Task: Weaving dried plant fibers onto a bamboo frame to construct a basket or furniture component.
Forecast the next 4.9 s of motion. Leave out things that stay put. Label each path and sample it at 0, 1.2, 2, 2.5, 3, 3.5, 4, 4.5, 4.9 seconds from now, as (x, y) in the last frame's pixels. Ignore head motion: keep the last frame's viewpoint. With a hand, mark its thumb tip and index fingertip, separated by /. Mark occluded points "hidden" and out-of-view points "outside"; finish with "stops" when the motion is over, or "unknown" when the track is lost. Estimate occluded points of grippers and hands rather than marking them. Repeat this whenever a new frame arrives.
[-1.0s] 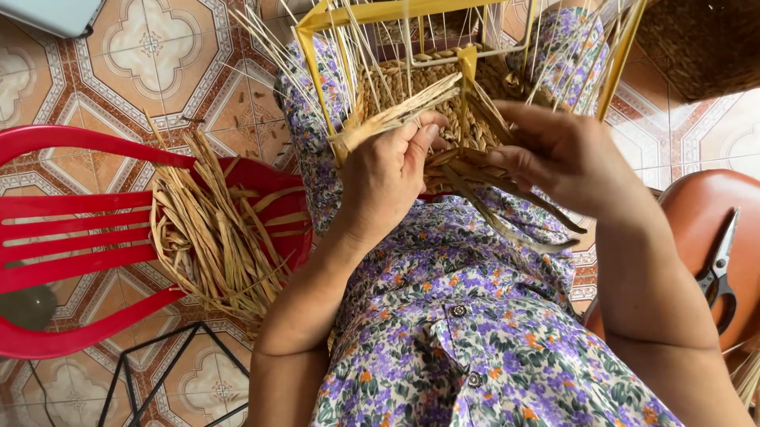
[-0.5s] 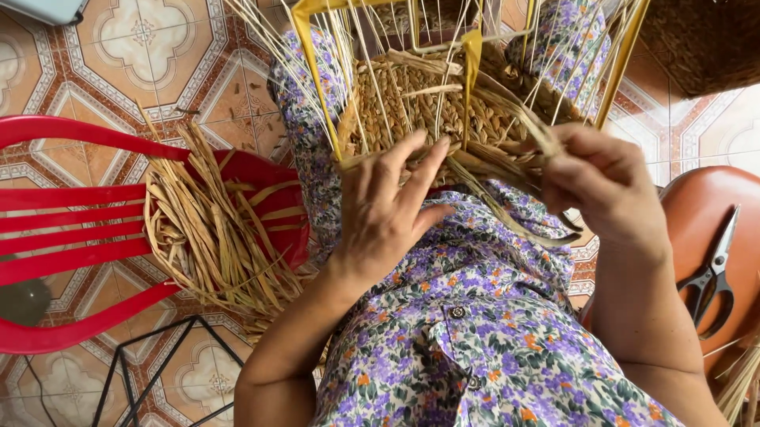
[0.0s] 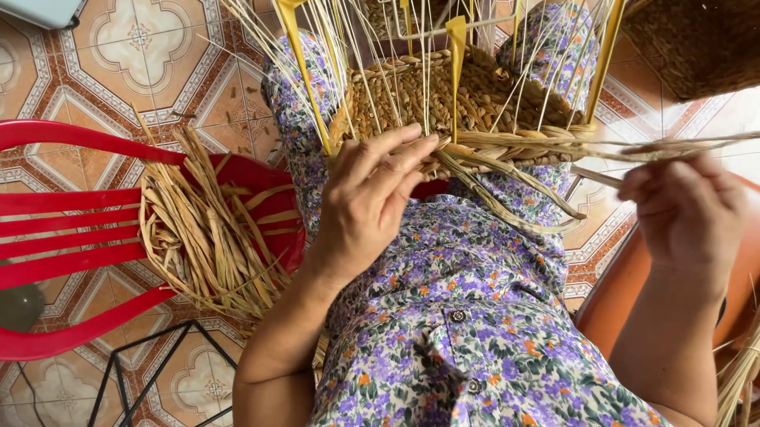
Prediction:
partly woven basket with yellow-taped frame: (445, 93) (452, 91) (458, 93) (463, 92) (458, 89) (455, 90) (452, 86) (462, 83) (469, 84)
long dried fiber weaving strands: (606, 149) (526, 153) (542, 150) (496, 179) (578, 111) (591, 113) (555, 135) (549, 129) (535, 162)
left hand: (428, 179)/(435, 143) (477, 158)/(476, 140) (504, 142)/(513, 127) (487, 123)/(489, 116) (515, 135)/(507, 129) (497, 135)/(492, 120) (514, 131)/(521, 126) (478, 123)/(481, 105) (512, 128)/(515, 75)
right hand: (671, 176)/(651, 183) (503, 150)/(507, 125) (531, 155)/(549, 140) (496, 213)/(508, 194) (582, 144)/(586, 131) (603, 100)/(599, 98) (559, 147)/(576, 112) (576, 169)/(617, 135) (543, 196)/(553, 171)

